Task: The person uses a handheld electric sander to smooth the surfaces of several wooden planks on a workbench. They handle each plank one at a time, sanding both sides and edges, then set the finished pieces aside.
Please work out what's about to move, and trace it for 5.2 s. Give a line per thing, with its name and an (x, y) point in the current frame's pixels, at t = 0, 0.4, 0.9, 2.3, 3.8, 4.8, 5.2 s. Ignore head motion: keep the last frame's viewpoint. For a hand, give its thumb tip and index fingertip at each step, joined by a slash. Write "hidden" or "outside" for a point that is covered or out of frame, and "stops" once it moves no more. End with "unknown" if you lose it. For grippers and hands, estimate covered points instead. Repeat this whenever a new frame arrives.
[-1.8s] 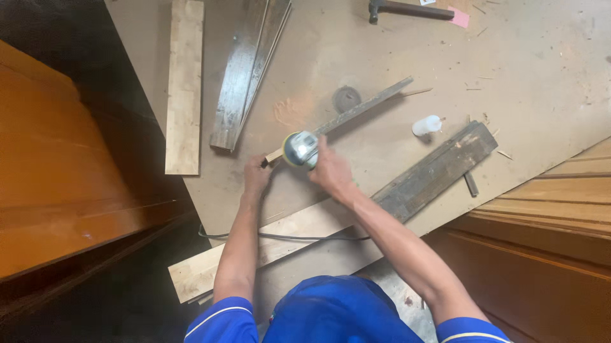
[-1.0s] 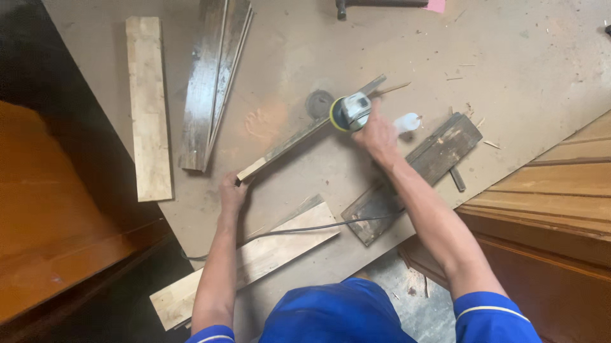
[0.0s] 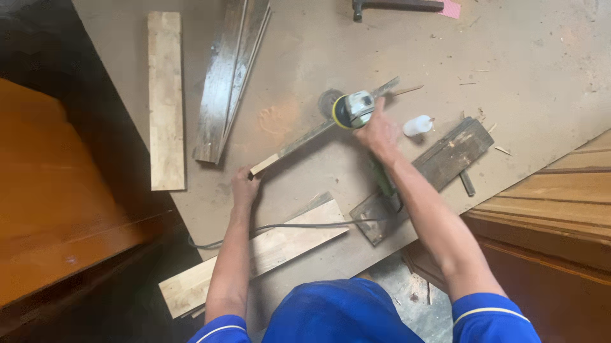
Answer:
green electric sander with yellow disc: (364, 122) (318, 151) (333, 142) (351, 134) (415, 114) (301, 159) (364, 117)
right hand: (359, 133)/(379, 101) (319, 164)/(329, 132) (335, 156)/(344, 127) (349, 148)/(363, 119) (401, 104)/(434, 72) (304, 174)/(310, 137) (365, 130)/(380, 96)

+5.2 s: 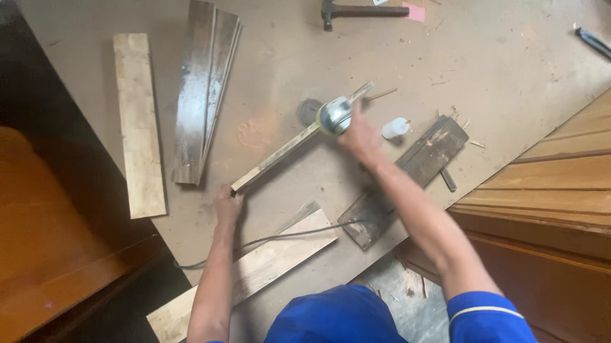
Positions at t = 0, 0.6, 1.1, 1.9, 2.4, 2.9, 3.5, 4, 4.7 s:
green electric sander with yellow disc: (343, 125) (398, 110) (377, 163) (273, 187) (258, 193) (277, 175) (302, 148) (342, 103) (359, 104)
weathered gray-brown wooden plank: (303, 136) (301, 136) (277, 148) (289, 129) (290, 129) (292, 127) (292, 128) stops
left hand: (238, 191)/(239, 184) (247, 186)/(240, 183) (207, 202)/(219, 194) (237, 197)/(238, 188) (241, 192)/(241, 189) (237, 195)/(238, 186) (235, 195)/(238, 187) (234, 197)/(237, 186) (240, 190)/(236, 187)
right hand: (345, 138)/(357, 103) (393, 96)/(426, 82) (361, 157)/(392, 133) (272, 201)/(275, 168) (265, 205)/(260, 175) (284, 184)/(281, 156) (305, 158)/(308, 129) (342, 115)/(355, 82) (345, 103)/(367, 69)

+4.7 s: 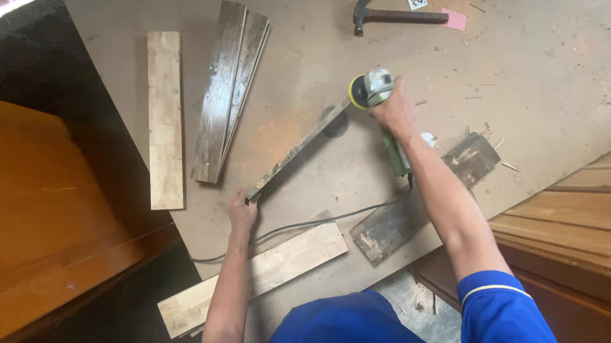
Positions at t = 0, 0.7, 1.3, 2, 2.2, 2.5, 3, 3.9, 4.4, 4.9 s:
green electric sander with yellow disc: (386, 114) (348, 127) (391, 110) (276, 196) (272, 198) (284, 190) (314, 156) (390, 170) (365, 247) (358, 248)
weathered gray-brown wooden plank: (311, 136) (312, 135) (312, 136) (314, 130) (313, 131) (316, 131) (312, 135) (309, 126) (259, 162) (183, 144)
left hand: (258, 190)/(254, 186) (251, 197)/(253, 188) (251, 196)/(252, 186) (255, 193)/(257, 186) (255, 190)/(258, 187) (256, 192)/(259, 185) (251, 197)/(255, 186) (257, 177)/(244, 178) (214, 226)/(213, 218) (165, 209)/(161, 205)
right hand: (371, 113)/(398, 78) (348, 139)/(360, 109) (375, 108)/(402, 72) (280, 212)/(279, 176) (278, 213)/(276, 180) (286, 208)/(291, 172) (319, 171)/(325, 136) (383, 148)/(389, 144) (366, 224)/(363, 222) (360, 228)/(357, 226)

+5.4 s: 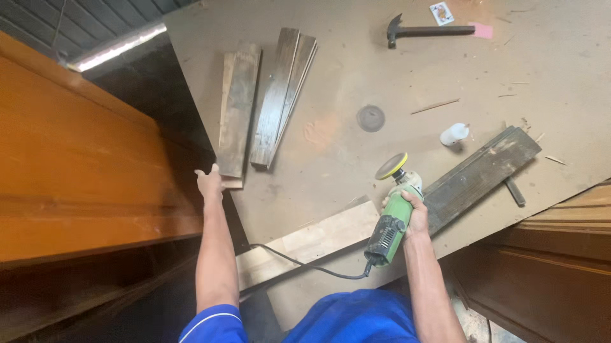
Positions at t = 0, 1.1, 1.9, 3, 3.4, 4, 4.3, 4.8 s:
green electric sander with yellow disc: (397, 212) (382, 234) (401, 227) (326, 190) (353, 174) (344, 179) (392, 190) (388, 209)
pale wooden plank with dark reverse side: (296, 249) (307, 238) (348, 161) (371, 143) (369, 143) (372, 142) (357, 157) (333, 173)
left hand: (216, 162)/(196, 170) (251, 301)/(231, 260) (294, 196)/(282, 191) (313, 189)/(312, 182) (312, 189)/(312, 186) (310, 189)/(311, 185) (292, 195)/(296, 183) (289, 220)/(270, 188)
right hand: (399, 193)/(395, 193) (383, 218)/(374, 217) (405, 209)/(396, 207) (328, 204)/(333, 174) (351, 188)/(360, 160) (347, 193)/(354, 161) (378, 181)/(399, 161) (377, 198)/(403, 188)

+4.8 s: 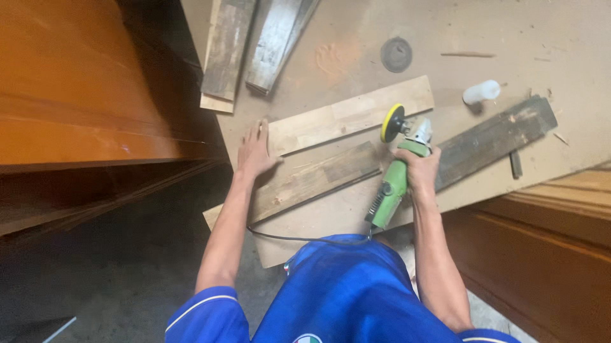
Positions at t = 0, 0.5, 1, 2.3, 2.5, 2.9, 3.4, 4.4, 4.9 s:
green electric sander with yellow disc: (401, 167) (389, 149) (404, 164) (439, 76) (438, 73) (442, 82) (421, 154) (327, 137) (335, 128)
pale wooden plank with dark reverse side: (348, 116) (347, 81) (347, 77) (351, 73) (351, 74) (353, 74) (362, 77) (354, 74) (355, 73)
left hand: (286, 162)/(268, 121) (291, 141)/(269, 108) (246, 112)/(227, 103) (308, 133)/(291, 103) (309, 135)/(291, 104) (310, 134)/(292, 104) (314, 137)/(294, 104) (292, 140)/(290, 132) (291, 142)/(290, 132)
right hand: (393, 153)/(422, 146) (376, 141)/(411, 122) (394, 145)/(414, 140) (426, 62)/(467, 42) (424, 59)/(466, 40) (431, 71)/(469, 57) (424, 136)/(423, 136) (327, 155)/(338, 116) (338, 142)/(344, 108)

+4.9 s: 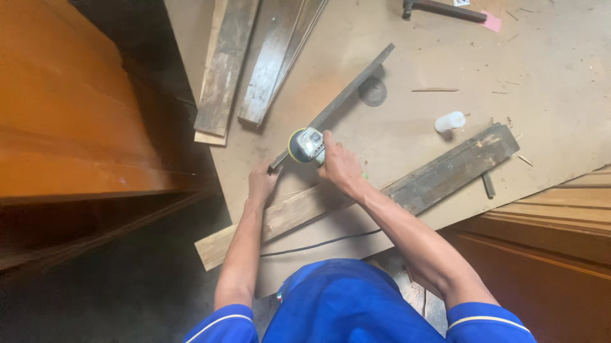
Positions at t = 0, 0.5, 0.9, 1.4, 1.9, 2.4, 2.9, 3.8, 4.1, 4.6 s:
green electric sander with yellow disc: (318, 154) (358, 112) (389, 83) (399, 88) (344, 124) (387, 80) (404, 137) (320, 171) (297, 173) (302, 157)
pale wooden plank with dark reverse side: (333, 106) (332, 105) (333, 105) (329, 114) (334, 107) (335, 110) (324, 104) (307, 101) stops
left hand: (277, 170)/(277, 160) (279, 167)/(274, 160) (275, 170)/(273, 161) (276, 174)/(272, 164) (278, 170)/(276, 161) (276, 171)/(273, 164) (279, 162)/(268, 162) (268, 171)/(265, 161) (268, 172)/(268, 163) (268, 172)/(266, 166)
right hand: (322, 168)/(325, 137) (359, 122)/(370, 93) (385, 90)/(406, 60) (392, 80)/(411, 56) (349, 137)/(355, 107) (381, 89)/(404, 58) (395, 121)/(425, 112) (317, 184)/(327, 151) (299, 187)/(301, 156) (305, 172)/(309, 136)

